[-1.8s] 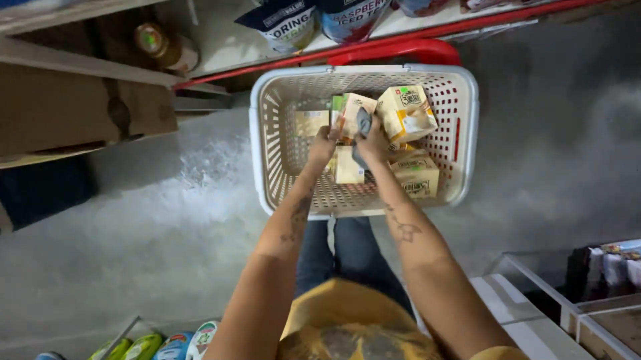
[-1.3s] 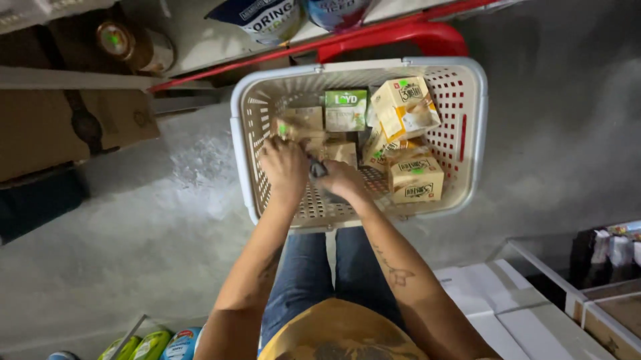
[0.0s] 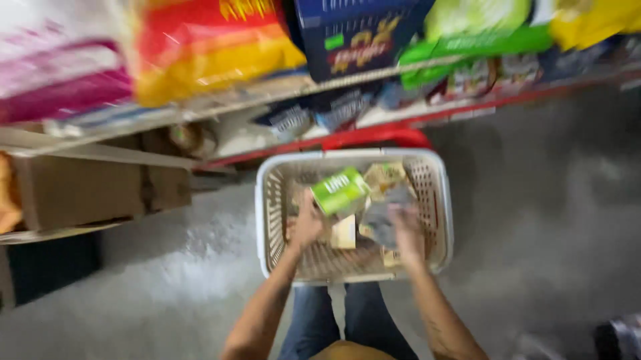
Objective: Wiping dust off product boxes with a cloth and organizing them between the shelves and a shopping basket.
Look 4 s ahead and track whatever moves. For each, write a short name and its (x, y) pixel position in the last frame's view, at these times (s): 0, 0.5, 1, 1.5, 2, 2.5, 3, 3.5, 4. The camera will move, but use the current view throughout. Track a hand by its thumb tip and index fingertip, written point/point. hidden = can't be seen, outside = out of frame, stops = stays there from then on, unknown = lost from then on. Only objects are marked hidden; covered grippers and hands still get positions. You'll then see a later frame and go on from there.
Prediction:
gray cloth: (386, 217) (401, 129) (348, 159) (369, 167) (376, 188) (373, 143) (312, 149) (375, 105) (354, 112)
green Loyd Digestion tea box: (340, 193) (327, 208) (280, 206) (293, 206) (294, 226) (337, 246) (321, 236) (307, 189) (288, 172)
left hand: (337, 215)/(327, 190) (340, 219)/(300, 179) (296, 191)/(255, 153) (267, 186)/(256, 136) (258, 212)/(291, 134) (307, 225)/(297, 141) (337, 245)/(250, 154) (256, 188)/(232, 124) (204, 159)/(211, 127)
right hand: (393, 206)/(391, 201) (396, 133)/(399, 112) (317, 197)/(333, 142) (346, 194)/(362, 136) (364, 207)/(375, 168) (404, 165)/(410, 130) (315, 171)/(286, 130) (356, 163)/(354, 120) (339, 157)/(354, 116)

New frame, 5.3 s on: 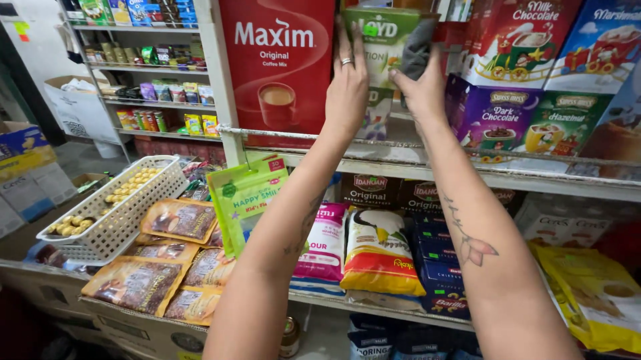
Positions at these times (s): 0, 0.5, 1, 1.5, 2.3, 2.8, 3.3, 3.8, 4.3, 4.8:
gray cloth: (417, 50) (406, 69) (411, 82) (404, 91) (397, 115) (396, 117) (387, 117) (384, 121) (469, 283) outside
green Loyd Digestion tea box: (379, 45) (369, 45) (369, 47) (370, 50) (371, 58) (371, 58) (371, 58) (371, 58) hidden hidden
left hand: (355, 73)/(353, 22) (352, 82)/(354, 50) (353, 92)/(355, 68) (354, 96)/(356, 78) (354, 102)/(358, 95) (359, 99)/(360, 94) (365, 108)/(365, 108) (363, 115)/(364, 115) (431, 267)/(427, 254) outside
right hand: (390, 73)/(423, 42) (389, 83)/(408, 64) (404, 68)/(419, 66) (394, 81)/(410, 71) (382, 111)/(407, 100) (389, 112)/(411, 102) (384, 119)/(396, 91) (384, 126)/(391, 104) (434, 274)/(445, 260) outside

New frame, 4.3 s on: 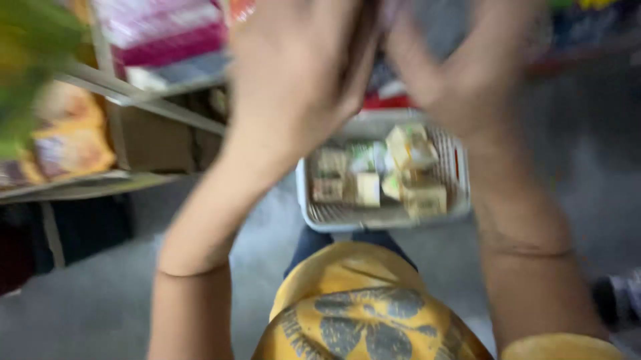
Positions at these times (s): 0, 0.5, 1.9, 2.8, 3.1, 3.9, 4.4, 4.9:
gray cloth: (441, 25) (360, 180) (398, 159) (391, 176) (390, 172) (423, 153) (462, 107) (428, 108)
purple and green Loyd tea box: hidden hidden hidden (379, 159) (380, 158) (389, 156) (403, 147) (393, 144)
green and white Loyd tea box: hidden hidden (393, 144) (380, 215) stops
small cream tea box: (368, 189) (351, 208) (318, 172) stops
left hand: (374, 22)/outside (350, 206)/(346, 180) (389, 174)/(371, 161) (376, 167)/(375, 177) (377, 167)/(382, 175) (396, 182)/(374, 144) (403, 166)/(384, 139) (413, 162)/(381, 130)
right hand: (386, 28)/outside (360, 185)/(368, 172) (396, 159)/(407, 151) (387, 171)/(390, 159) (383, 164)/(389, 162) (437, 151)/(428, 146) (454, 126)/(454, 114) (435, 133)/(432, 116)

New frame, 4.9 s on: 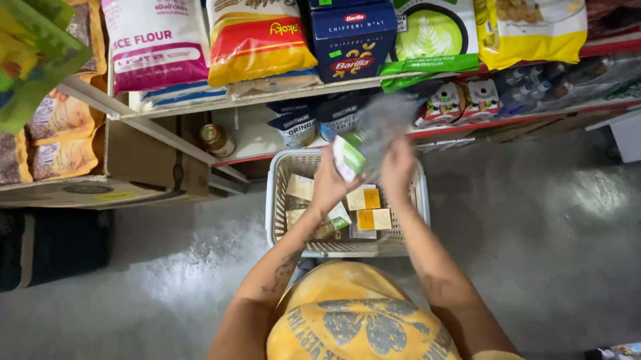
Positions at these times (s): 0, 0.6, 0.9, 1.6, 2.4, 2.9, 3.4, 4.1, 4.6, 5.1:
gray cloth: (384, 125) (356, 151) (377, 132) (394, 121) (380, 166) (367, 155) (383, 158) (399, 122) (405, 133) (371, 117)
purple and green Loyd tea box: (353, 157) (346, 136) (342, 139) (357, 160) (340, 142) (358, 190) (366, 179) (360, 155) (361, 142) (342, 153)
left hand: (366, 175)/(338, 144) (332, 139)/(321, 126) (340, 137)/(326, 123) (343, 151)/(329, 116) (311, 137)/(341, 128) (364, 201)/(340, 121) (366, 195)/(369, 135) (355, 143)/(351, 139) (341, 135)/(335, 125) (318, 139)/(339, 137)
right hand: (390, 148)/(387, 133) (334, 177)/(344, 154) (354, 155)/(364, 129) (394, 131)/(384, 126) (373, 180)/(368, 168) (370, 149)/(362, 129) (372, 177)/(374, 139) (375, 145)/(388, 117) (404, 133)/(398, 123) (386, 117)/(377, 134)

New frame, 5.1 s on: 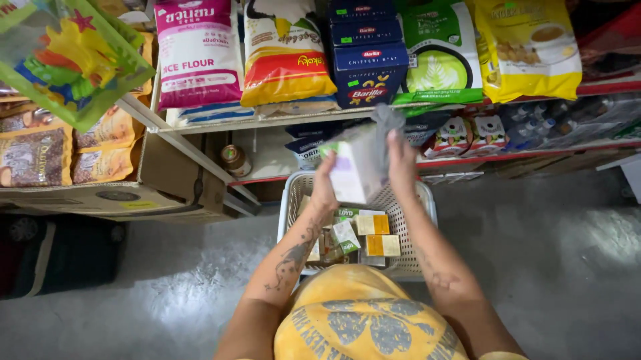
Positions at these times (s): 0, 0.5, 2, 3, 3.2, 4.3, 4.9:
gray cloth: (381, 135) (386, 155) (361, 163) (380, 143) (379, 157) (442, 150) (363, 145)
purple and green Loyd tea box: (353, 168) (346, 164) (350, 153) (361, 168) (353, 171) (376, 167) (372, 155)
left hand: (331, 152)/(351, 152) (312, 150)/(341, 147) (348, 137)/(330, 141) (348, 151)/(352, 139) (341, 154)/(362, 154) (373, 175)/(358, 153) (375, 189)/(358, 151)
right hand: (394, 135)/(386, 151) (389, 159)/(382, 154) (352, 179)/(363, 156) (366, 174)/(365, 164) (368, 171)/(376, 144) (447, 153)/(450, 142) (370, 153)/(370, 132)

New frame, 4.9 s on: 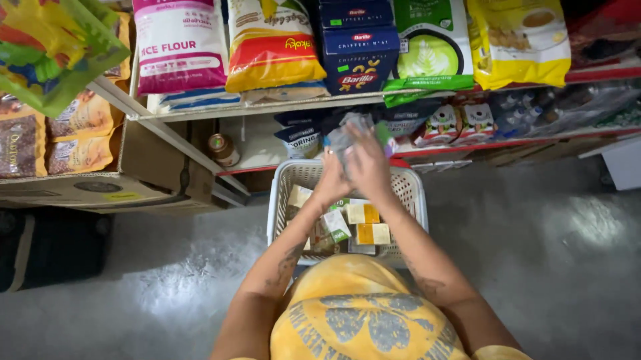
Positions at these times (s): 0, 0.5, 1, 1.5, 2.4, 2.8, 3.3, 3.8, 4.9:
gray cloth: (351, 138) (376, 123) (358, 149) (348, 150) (345, 144) (361, 157) (402, 119) (401, 118) (346, 131)
purple and green Loyd tea box: (361, 148) (351, 164) (347, 153) (332, 179) (328, 170) (333, 140) (347, 133) (347, 141) (337, 150)
left hand: (363, 183)/(346, 143) (343, 146)/(335, 138) (347, 151)/(326, 119) (318, 155)/(330, 121) (315, 138)/(334, 110) (310, 126)/(328, 126) (323, 129)/(322, 128) (308, 131)/(335, 129) (357, 168)/(334, 132)
right hand: (358, 146)/(358, 125) (358, 136)/(367, 108) (362, 156)/(373, 127) (345, 165)/(351, 133) (335, 164)/(341, 137) (314, 189)/(339, 158) (379, 126)/(390, 107) (380, 135)/(383, 112) (348, 138)/(345, 124)

